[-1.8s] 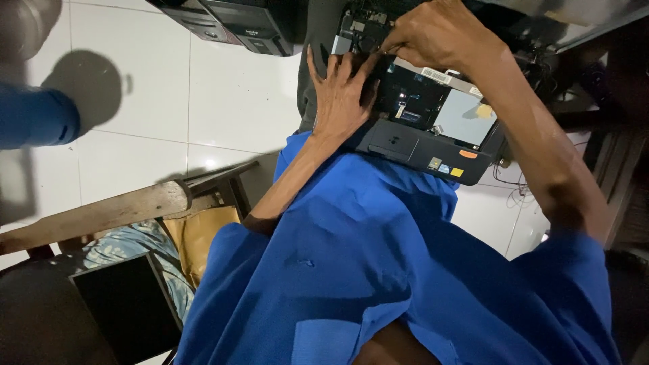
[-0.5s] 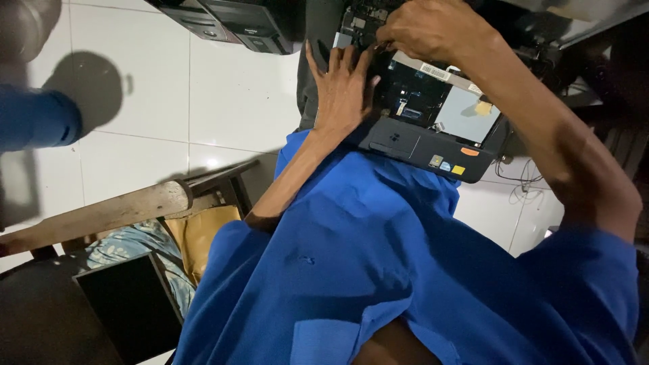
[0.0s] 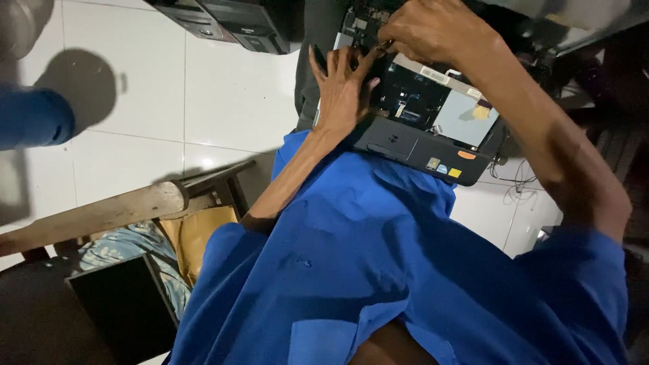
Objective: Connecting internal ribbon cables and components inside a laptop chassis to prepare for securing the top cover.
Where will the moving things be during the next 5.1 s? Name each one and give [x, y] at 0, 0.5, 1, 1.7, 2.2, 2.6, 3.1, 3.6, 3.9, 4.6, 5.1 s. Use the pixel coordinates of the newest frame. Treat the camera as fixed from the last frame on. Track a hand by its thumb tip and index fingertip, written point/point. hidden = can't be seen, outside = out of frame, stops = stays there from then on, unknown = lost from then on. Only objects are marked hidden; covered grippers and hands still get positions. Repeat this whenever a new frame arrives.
open dark grey laptop: [431, 95] [428, 94] [427, 94] [426, 93] [426, 90] [425, 90] [422, 87] [421, 85] stops
white labelled ribbon cable: [434, 75] [435, 77] [432, 77] [431, 82] [429, 82] [428, 82] [397, 69] [463, 103] [459, 100] [456, 101] [417, 80]
left hand: [377, 73]/[375, 49] [375, 76]/[359, 63] [375, 77]/[367, 70] [373, 76]/[366, 67] [347, 17]/outside unknown
right hand: [403, 43]/[386, 36] [400, 46]/[390, 25] [394, 49]/[385, 43] [396, 46]/[387, 43] [381, 45]/[388, 25] [383, 40]/[391, 31] [380, 36]/[383, 26] [364, 19]/[369, 19] [358, 21]/[364, 19] [358, 13]/[362, 12] [376, 31]/[374, 24]

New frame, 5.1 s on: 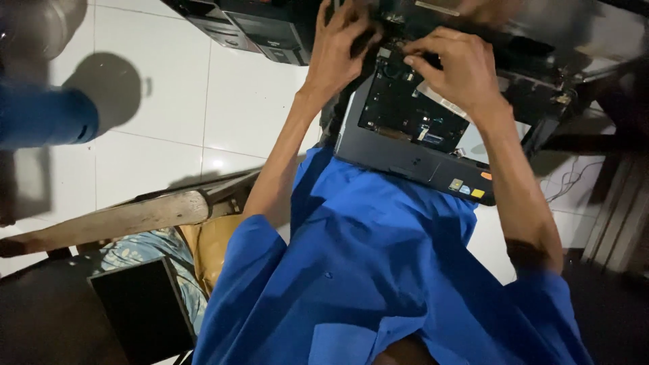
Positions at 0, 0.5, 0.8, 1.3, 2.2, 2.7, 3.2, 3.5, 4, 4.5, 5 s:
white labelled ribbon cable: [446, 103] [449, 105] [445, 104] [444, 105] [439, 102] [432, 97] [431, 96] [435, 98] [425, 92] [428, 96] [421, 91]
left hand: [373, 35]/[377, 31] [385, 43]/[386, 35] [388, 48]/[387, 41] [396, 91]/[402, 73] [385, 85]/[408, 67] [389, 90]/[407, 68] [379, 91]/[404, 69] [387, 91]/[406, 68] [384, 56]/[392, 45] [390, 43]/[393, 43] [391, 42]/[392, 43]
right hand: [408, 55]/[407, 48] [410, 53]/[411, 46] [414, 56]/[416, 49] [416, 62]/[419, 44] [417, 54]/[419, 46] [415, 53]/[418, 50] [411, 53]/[418, 47] [414, 52]/[415, 43] [412, 50]/[419, 46] [415, 56]/[420, 48] [415, 56]/[414, 53]

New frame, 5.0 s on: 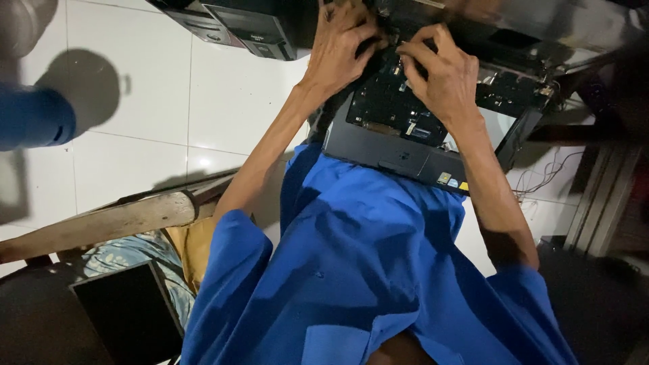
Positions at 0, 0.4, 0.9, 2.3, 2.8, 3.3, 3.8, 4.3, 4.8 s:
left hand: [380, 36]/[381, 37] [373, 38]/[384, 36] [380, 43]/[379, 37] [390, 40]/[383, 33] [382, 42]/[384, 39] [367, 39]/[382, 43] [374, 44]/[377, 44] [369, 37]/[386, 38] [374, 61]/[386, 45]

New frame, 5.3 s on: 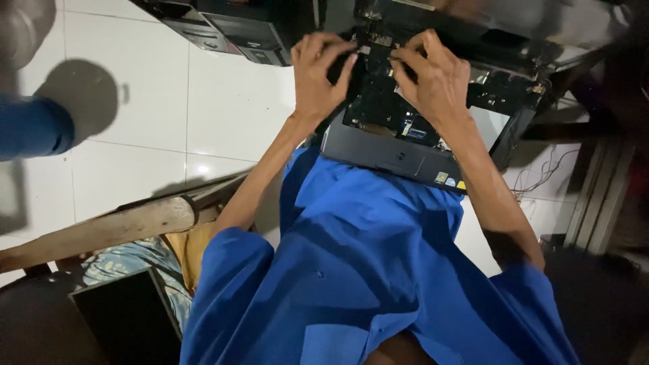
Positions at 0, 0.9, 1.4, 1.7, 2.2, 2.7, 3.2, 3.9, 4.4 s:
white labelled ribbon cable: [404, 94] [417, 109] [416, 109] [417, 109] [406, 104] hidden hidden [413, 98] [413, 98]
small orange-handled screwdriver: hidden hidden hidden hidden hidden hidden hidden [417, 47] [401, 60]
left hand: [354, 58]/[354, 50] [364, 41]/[357, 36] [364, 42]/[360, 35] [361, 44]/[360, 45] [365, 36]/[358, 35] [365, 33]/[361, 35] [359, 43]/[358, 43] [363, 40]/[361, 36] [364, 38]/[358, 37]
right hand: [393, 54]/[396, 49] [390, 55]/[385, 50] [385, 51]/[383, 49] [383, 49]/[382, 46] [382, 49]/[383, 42] [380, 45]/[383, 42] [380, 48]/[383, 41] [435, 45]/[412, 38] [411, 60]/[402, 56]

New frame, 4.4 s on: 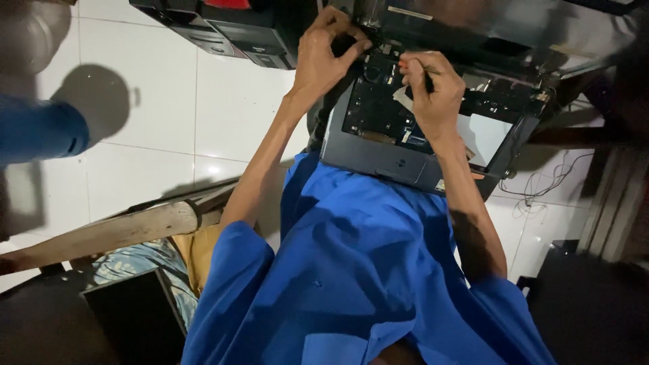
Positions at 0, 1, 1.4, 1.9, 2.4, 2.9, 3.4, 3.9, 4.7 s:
open dark grey laptop: [432, 105] [435, 108] [438, 107] [445, 110] [444, 108] [441, 110] stops
small orange-handled screwdriver: [403, 64] [401, 70] [398, 68] [401, 65] [411, 52] [394, 57] [392, 49] [390, 47] hidden
right hand: [412, 64]/[403, 59] [406, 79]/[404, 65] [403, 80]/[400, 66] [407, 73]/[407, 63] [415, 61]/[415, 57] [393, 54]/[391, 47] [386, 49]/[390, 44] [387, 44]/[393, 46] [406, 64]/[404, 51]

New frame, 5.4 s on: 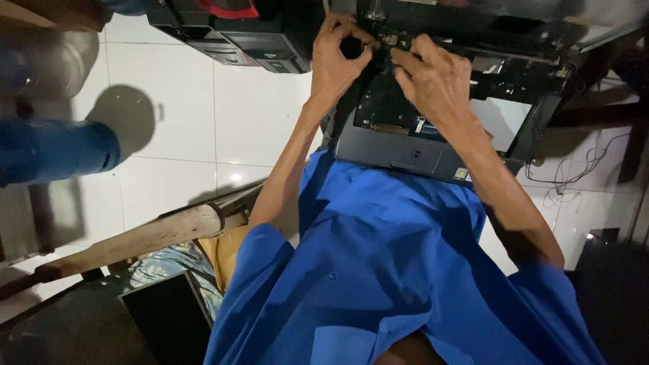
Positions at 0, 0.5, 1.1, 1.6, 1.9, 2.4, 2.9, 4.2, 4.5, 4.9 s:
left hand: [370, 43]/[368, 44] [373, 44]/[368, 46] [372, 42]/[367, 40] [378, 44]/[369, 40] [377, 43]/[368, 45] [379, 41]/[369, 41] [376, 43]/[371, 40] [350, 40]/[355, 33] [355, 42]/[357, 38] [348, 42]/[350, 39]
right hand: [399, 59]/[397, 52] [403, 58]/[398, 52] [396, 60]/[387, 50] [394, 63]/[389, 48] [397, 67]/[389, 50] [395, 66]/[387, 48] [395, 60]/[390, 48] [369, 40]/[374, 35] [374, 38]/[374, 33] [376, 39]/[376, 32]

